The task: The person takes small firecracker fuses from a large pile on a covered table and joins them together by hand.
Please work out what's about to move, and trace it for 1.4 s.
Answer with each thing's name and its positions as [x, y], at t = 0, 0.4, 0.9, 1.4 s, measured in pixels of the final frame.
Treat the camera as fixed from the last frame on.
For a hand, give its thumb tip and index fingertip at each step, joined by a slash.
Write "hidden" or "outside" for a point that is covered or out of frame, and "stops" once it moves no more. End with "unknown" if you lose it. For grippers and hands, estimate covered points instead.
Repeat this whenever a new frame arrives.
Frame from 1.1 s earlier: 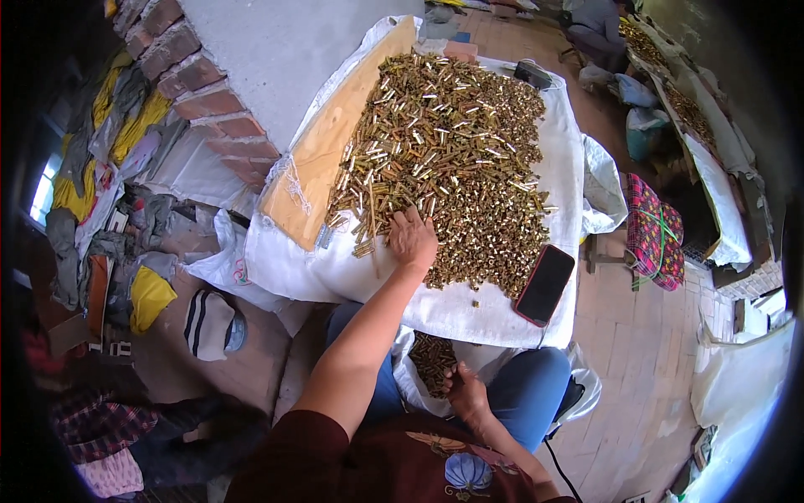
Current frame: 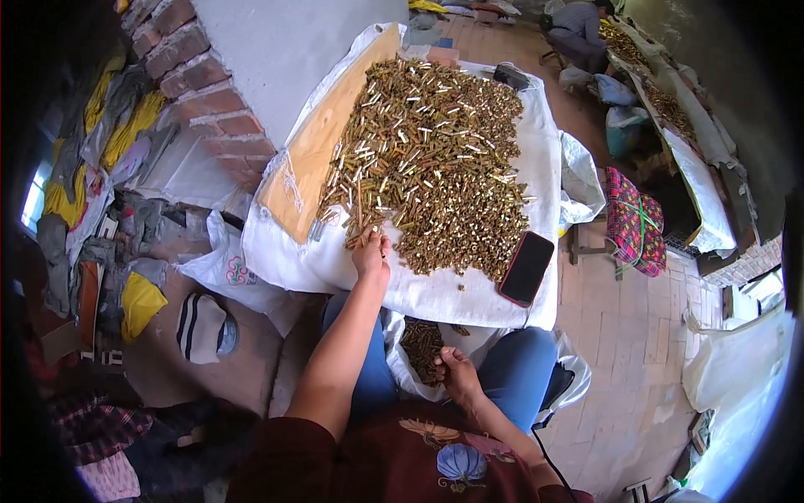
handful of small golden fuses: [366, 238] [398, 295] [411, 349] [416, 348]
left hand: [374, 230]/[373, 224] [391, 280]/[401, 284] [421, 344]/[425, 353] [429, 345]/[429, 351]

